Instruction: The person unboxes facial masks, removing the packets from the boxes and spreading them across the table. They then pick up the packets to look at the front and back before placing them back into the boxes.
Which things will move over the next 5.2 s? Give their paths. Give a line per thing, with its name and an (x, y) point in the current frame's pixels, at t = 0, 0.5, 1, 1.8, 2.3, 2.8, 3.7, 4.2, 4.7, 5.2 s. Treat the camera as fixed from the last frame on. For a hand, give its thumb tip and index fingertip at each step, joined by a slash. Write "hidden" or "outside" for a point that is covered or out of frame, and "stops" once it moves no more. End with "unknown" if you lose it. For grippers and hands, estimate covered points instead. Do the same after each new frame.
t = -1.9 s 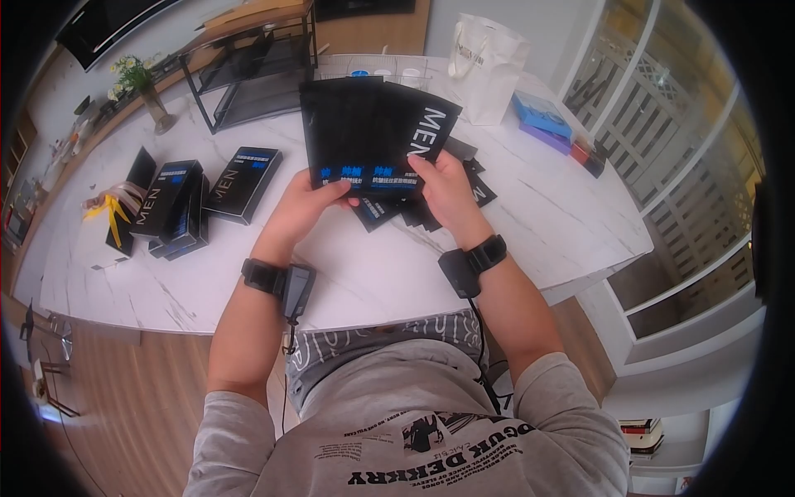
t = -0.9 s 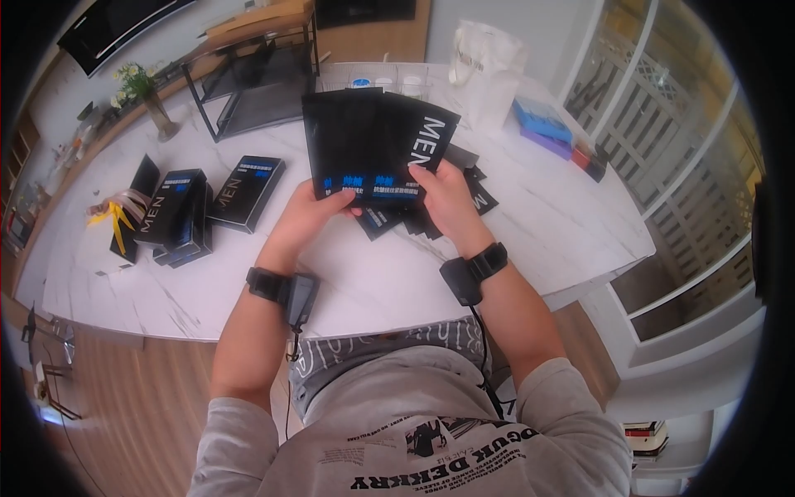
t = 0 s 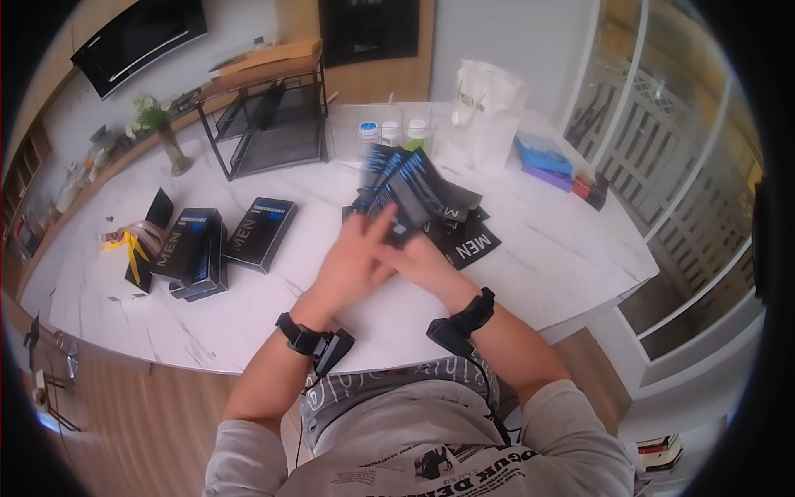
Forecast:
bunch of black MEN mask packets: (402, 193) (392, 212) (385, 208) stops
left hand: (388, 254)/(385, 210) (371, 239)/(384, 238) (364, 236)/(373, 229) (362, 235)/(370, 230) (364, 242)/(374, 236) (364, 242)/(373, 235) stops
right hand: (378, 244)/(378, 210) (399, 234)/(391, 217) (407, 224)/(400, 211) stops

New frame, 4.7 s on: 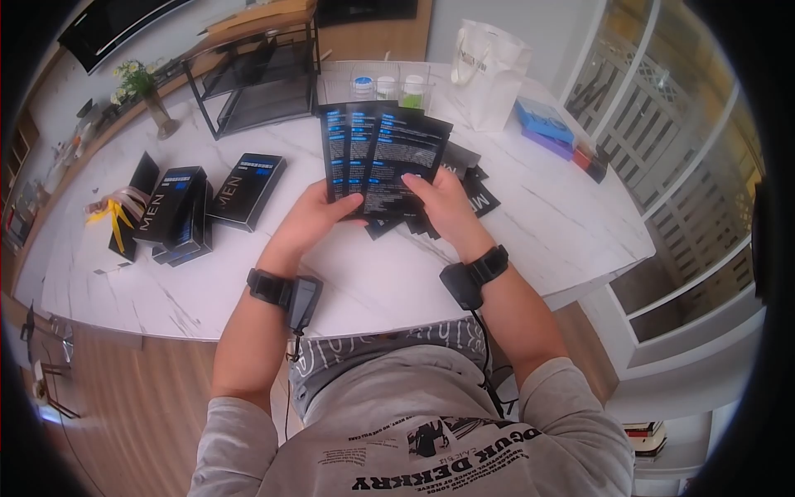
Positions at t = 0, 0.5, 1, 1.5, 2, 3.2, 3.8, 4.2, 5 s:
bunch of black MEN mask packets: (383, 158) (378, 153) (386, 160) (391, 175) (380, 171) (370, 201) (404, 165) (430, 142) (430, 142)
black MEN mask box: (247, 190) (247, 190) (247, 190) (247, 190) (247, 190) (250, 182) (279, 196) (347, 175) (361, 180)
left hand: (359, 195)/(366, 186) (358, 196)/(363, 184) (357, 206)/(368, 188) (366, 203)/(363, 168) (384, 231)/(366, 163) (275, 185)/(237, 169) (289, 223)/(272, 173) (327, 222)/(340, 145) (346, 231)/(351, 150)
right hand: (407, 175)/(399, 164) (407, 172)/(398, 162) (401, 182)/(393, 164) (402, 176)/(399, 160) (389, 188)/(381, 167) (378, 216)/(382, 213) (411, 173)/(430, 135) (406, 182)/(403, 174) (415, 177)/(406, 176)

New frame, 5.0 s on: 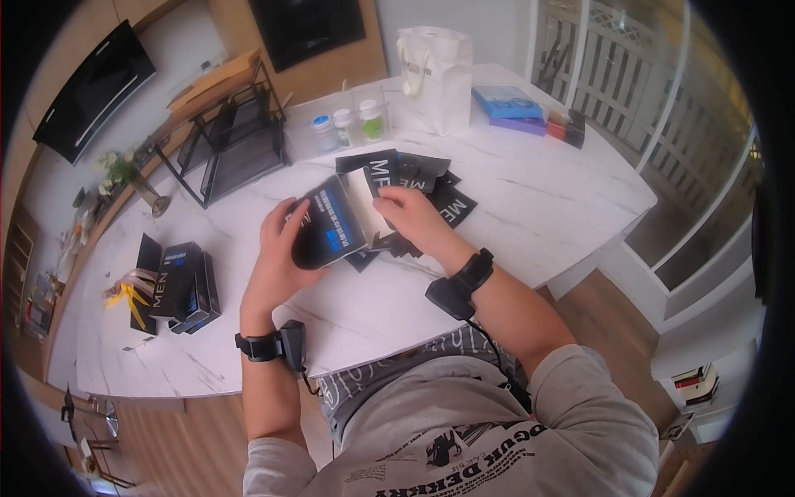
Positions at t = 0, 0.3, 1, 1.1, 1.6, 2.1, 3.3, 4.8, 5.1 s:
bunch of black MEN mask packets: (373, 171) (401, 157) (389, 160) (379, 163) (348, 180) hidden hidden hidden hidden
black MEN mask box: (323, 226) (309, 217) (335, 217) (332, 215) (325, 215) (321, 216) (327, 216) (331, 225) (337, 226)
left hand: (325, 273)/(307, 201) (312, 266)/(287, 199) (336, 263)/(315, 201) (337, 259)/(312, 199) (329, 259)/(304, 198) (327, 261)/(301, 200) (322, 260)/(307, 200) (327, 266)/(316, 205) (328, 267)/(321, 206)
right hand: (376, 207)/(370, 207) (397, 180)/(392, 170) (377, 193)/(382, 165) (365, 206)/(368, 173) (376, 204)/(380, 172) (367, 206)/(363, 190) (376, 201)/(379, 202) (376, 205)/(375, 199) (378, 212)/(376, 204)

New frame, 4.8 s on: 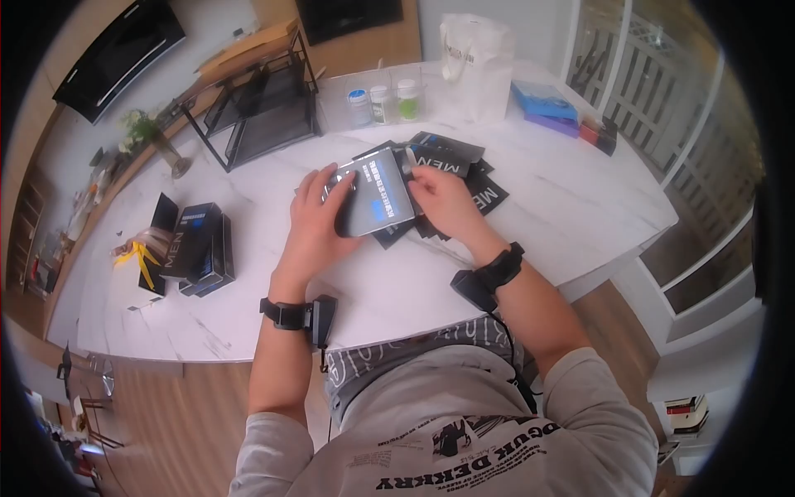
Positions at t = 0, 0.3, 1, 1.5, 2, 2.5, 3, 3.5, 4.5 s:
black MEN mask box: (366, 196) (372, 198) (379, 197) (378, 199) (396, 208) (374, 195) (293, 202) (277, 224) (265, 234)
bunch of black MEN mask packets: hidden hidden hidden hidden hidden hidden (400, 167) (400, 167) (341, 169)
left hand: (355, 239)/(352, 174) (355, 240)/(357, 175) (359, 239)/(355, 173) (354, 243)/(353, 175) (365, 248)/(377, 182) (353, 240)/(346, 171) (296, 238)/(280, 184) (299, 231)/(275, 198) (329, 195)/(338, 183)
right hand: (412, 182)/(410, 176) (413, 190)/(411, 181) (407, 194)/(411, 191) (402, 193)/(402, 197) (416, 170)/(410, 186) (404, 203)/(404, 203) (436, 163)/(440, 159) (400, 183)/(413, 164) (364, 217)/(355, 201)

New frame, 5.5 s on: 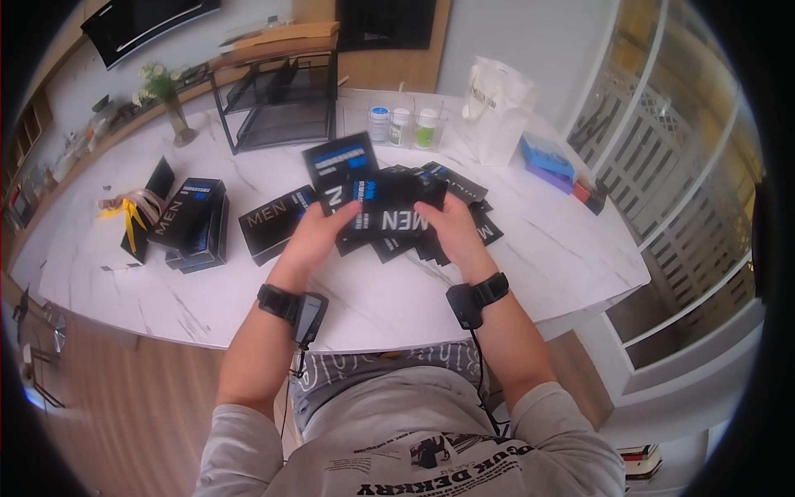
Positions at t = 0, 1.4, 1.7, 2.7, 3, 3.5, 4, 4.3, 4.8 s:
bunch of black MEN mask packets: (370, 195) (392, 200) (380, 191) (335, 159) (337, 160) (336, 160) (337, 164) (353, 166) (344, 159)
single black MEN mask packet: hidden hidden hidden (427, 188) (427, 188) (430, 189) (455, 149) (409, 199) (406, 182)
left hand: (353, 206)/(358, 199) (378, 229)/(387, 232) (368, 229)/(371, 220) (339, 199)/(340, 186) (341, 199)/(342, 186) (339, 198)/(340, 187) (335, 199)/(339, 189) (349, 206)/(355, 199) (350, 203)/(350, 192)
right hand: (417, 203)/(413, 194) (423, 181)/(426, 160) (400, 211)/(399, 199) (440, 181)/(448, 174) (421, 203)/(436, 189) (437, 212)/(437, 210) (459, 186)/(458, 171) (443, 199)/(424, 188) (405, 201)/(400, 190)

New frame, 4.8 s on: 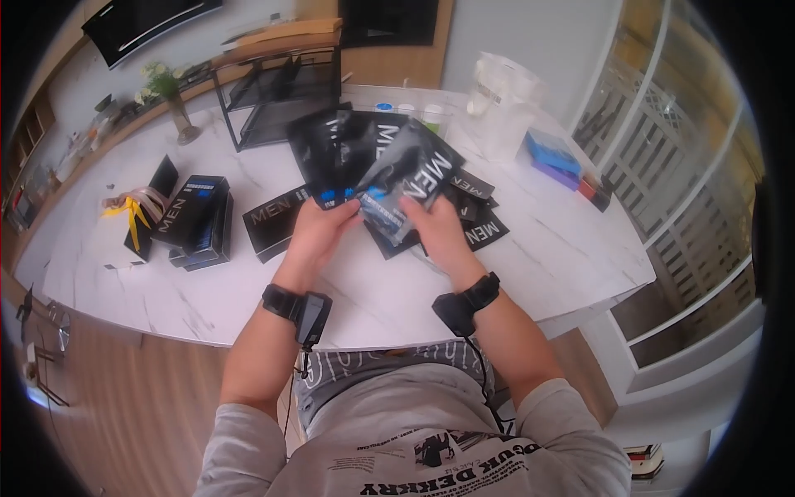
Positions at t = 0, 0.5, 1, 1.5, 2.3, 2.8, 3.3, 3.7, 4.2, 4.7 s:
bunch of black MEN mask packets: (348, 155) (362, 163) (368, 165) (365, 161) (368, 164) (374, 169) (370, 164) (377, 170) (383, 180) (381, 182)
single black MEN mask packet: (411, 178) (418, 180) (425, 180) (425, 181) (429, 180) (429, 181) (425, 179) (429, 186) (428, 189) (421, 189)
left hand: (354, 199)/(355, 188) (360, 210)/(362, 197) (369, 215)/(369, 200) (366, 211)/(368, 197) (364, 214)/(368, 200) (370, 217)/(374, 204) (366, 212)/(368, 199) (368, 217)/(371, 202) (370, 225)/(375, 211) (378, 224)/(381, 216)

